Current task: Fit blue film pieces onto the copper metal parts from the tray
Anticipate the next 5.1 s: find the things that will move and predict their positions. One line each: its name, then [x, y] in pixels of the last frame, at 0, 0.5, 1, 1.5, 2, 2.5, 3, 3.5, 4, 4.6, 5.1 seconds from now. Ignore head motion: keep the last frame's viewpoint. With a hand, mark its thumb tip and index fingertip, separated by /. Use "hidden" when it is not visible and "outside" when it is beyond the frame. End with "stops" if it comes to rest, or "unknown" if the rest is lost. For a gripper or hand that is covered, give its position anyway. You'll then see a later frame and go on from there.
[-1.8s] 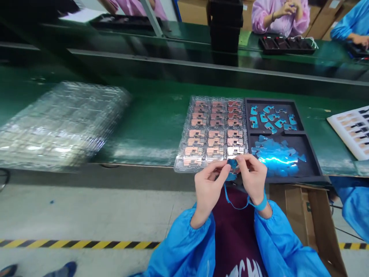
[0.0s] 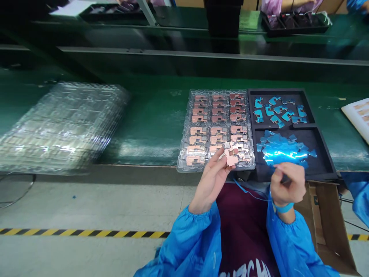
copper metal part with blue film: [231, 154] [218, 132] stops
copper metal part with blue film: [277, 121] [277, 121] [277, 121] [277, 119] [281, 117] [250, 148] [246, 153] [247, 158] [247, 162] [243, 157] [238, 147]
blue film piece: [278, 167] [287, 147] hidden hidden hidden hidden hidden hidden hidden hidden hidden
blue film piece: hidden hidden hidden hidden hidden hidden hidden hidden [247, 165] [243, 164] [249, 177]
left hand: [229, 155]/[228, 148] [215, 130]/[218, 128] [217, 127]/[217, 127] [219, 143]/[221, 135] [217, 142]/[225, 133] [248, 150]/[246, 145] [247, 154]/[243, 154] [246, 159]/[246, 154] [245, 162]/[245, 156] [240, 155]/[239, 152] [236, 147]/[239, 145]
right hand: [272, 172]/[271, 172] [282, 154]/[293, 140] [292, 153]/[299, 139] [280, 124]/[279, 122] [282, 123]/[283, 120] [255, 148]/[256, 143] [251, 150]/[247, 150] [255, 150]/[249, 145] [256, 155]/[248, 150] [250, 173]/[244, 171] [256, 187]/[252, 189]

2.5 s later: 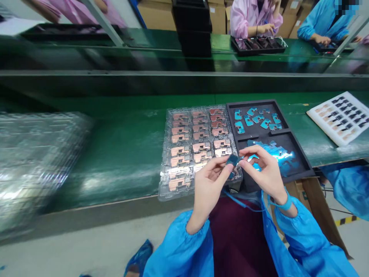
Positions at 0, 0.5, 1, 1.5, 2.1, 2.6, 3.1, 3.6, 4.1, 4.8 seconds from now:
copper metal part with blue film: [234, 162] [232, 167] [233, 173] [233, 177] [229, 172] [224, 162] [205, 155] stops
copper metal part with blue film: [248, 120] [248, 120] [248, 120] [248, 120] [248, 120] [248, 120] [248, 120] [248, 120] [249, 121] [232, 153]
blue film piece: hidden hidden hidden [233, 180] [230, 179] [238, 191] [278, 150] hidden hidden hidden
left hand: [233, 165]/[231, 160] [233, 168]/[229, 168] [232, 174]/[232, 167] [231, 178]/[232, 170] [226, 171]/[225, 167] [222, 162]/[225, 160] [198, 153]/[203, 152] [204, 161]/[209, 159] [199, 160]/[206, 157] [233, 152]/[231, 145]
right hand: [239, 162]/[239, 157] [236, 164]/[233, 164] [240, 164]/[233, 159] [241, 169]/[232, 166] [237, 187]/[232, 187] [246, 200]/[242, 203] [273, 147]/[276, 136] [260, 122]/[259, 120] [247, 126]/[252, 121] [236, 162]/[240, 155]

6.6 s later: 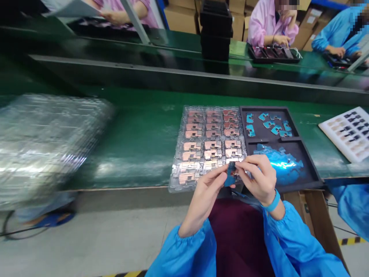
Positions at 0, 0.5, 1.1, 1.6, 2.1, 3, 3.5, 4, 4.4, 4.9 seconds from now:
copper metal part with blue film: [231, 174] [230, 168] [220, 159] [218, 165] [216, 164] [216, 163] [214, 165] stops
copper metal part with blue film: [250, 130] [250, 130] [250, 130] [250, 130] [250, 130] [250, 130] [248, 129] [258, 126] [234, 165] [236, 167]
blue film piece: [230, 177] [227, 175] [236, 183] [291, 159] [285, 158] hidden hidden hidden hidden hidden
left hand: [226, 174]/[228, 166] [223, 167]/[223, 164] [219, 160]/[217, 158] [222, 158]/[218, 159] [215, 162]/[213, 162] [211, 171]/[218, 168] [210, 171]/[216, 168] [213, 170]/[219, 162] [232, 166]/[230, 159] [236, 169]/[231, 171]
right hand: [240, 165]/[235, 166] [232, 181]/[230, 181] [243, 193]/[241, 196] [288, 157]/[289, 151] [279, 155]/[280, 146] [257, 131]/[256, 125] [247, 134]/[252, 129] [251, 129]/[254, 122] [233, 162]/[231, 156] [239, 160]/[237, 164]

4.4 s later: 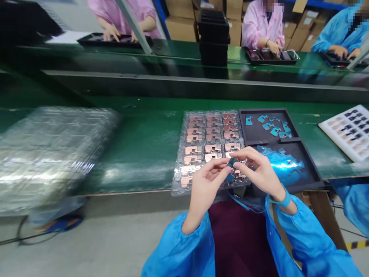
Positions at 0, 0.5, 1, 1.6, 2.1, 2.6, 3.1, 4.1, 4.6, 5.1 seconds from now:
copper metal part with blue film: [232, 167] [236, 170] [236, 170] [242, 176] [239, 176] [234, 173] [227, 165] [243, 176] [215, 174] [214, 175]
blue film piece: hidden hidden hidden hidden [239, 182] [235, 179] [272, 175] hidden hidden hidden
left hand: [231, 168]/[229, 161] [235, 171]/[230, 173] [237, 171]/[233, 172] [241, 181]/[237, 174] [237, 180]/[236, 172] [229, 171]/[232, 168] [223, 163]/[226, 161] [245, 173]/[241, 170] [215, 182]/[213, 175] [207, 175]/[210, 176]
right hand: [231, 164]/[230, 159] [238, 162]/[236, 166] [241, 165]/[236, 160] [242, 171]/[233, 165] [243, 179]/[235, 179] [241, 188]/[237, 191] [273, 172]/[273, 171] [245, 166]/[246, 171] [236, 182]/[234, 175] [236, 172]/[231, 168]

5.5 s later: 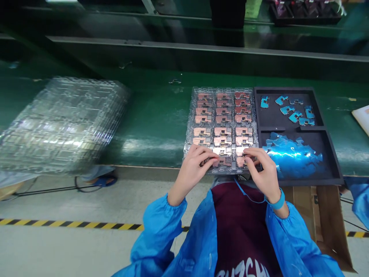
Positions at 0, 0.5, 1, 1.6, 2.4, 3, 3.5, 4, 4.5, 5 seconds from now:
copper metal part with blue film: [175, 81] [175, 81] [175, 81] [175, 81] [175, 81] [175, 81] [175, 81] [196, 72] [212, 86] [240, 141]
left hand: [216, 157]/[219, 160] [216, 161]/[221, 159] [216, 165]/[223, 160] [214, 171]/[220, 163] [211, 164]/[219, 155] [210, 167]/[219, 159] [188, 133]/[193, 124] [201, 83]/[201, 77] [224, 125]/[225, 122] [242, 155]/[240, 148]
right hand: [248, 158]/[243, 155] [234, 164]/[224, 160] [229, 167]/[219, 158] [227, 163]/[216, 157] [229, 167]/[222, 163] [232, 167]/[224, 163] [267, 162]/[257, 153] [264, 106]/[255, 104] [226, 114]/[224, 108] [246, 139]/[240, 140]

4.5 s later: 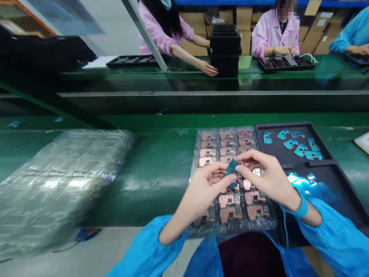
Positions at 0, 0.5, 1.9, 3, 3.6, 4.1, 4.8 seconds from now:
copper metal part with blue film: [232, 172] [262, 221] [252, 254] [242, 252] [239, 246] [239, 230] [254, 233]
blue film piece: hidden hidden [250, 234] [243, 234] [244, 231] [255, 246] [287, 213]
left hand: [236, 179]/[236, 175] [258, 211]/[253, 199] [247, 231]/[248, 212] [239, 223]/[242, 210] [234, 214]/[240, 207] [233, 205]/[236, 200] [250, 212]/[242, 212]
right hand: [237, 168]/[234, 161] [261, 195]/[254, 194] [257, 214]/[251, 219] [254, 250]/[246, 242] [254, 269]/[252, 267] [268, 269]/[265, 276] [283, 214]/[279, 197]

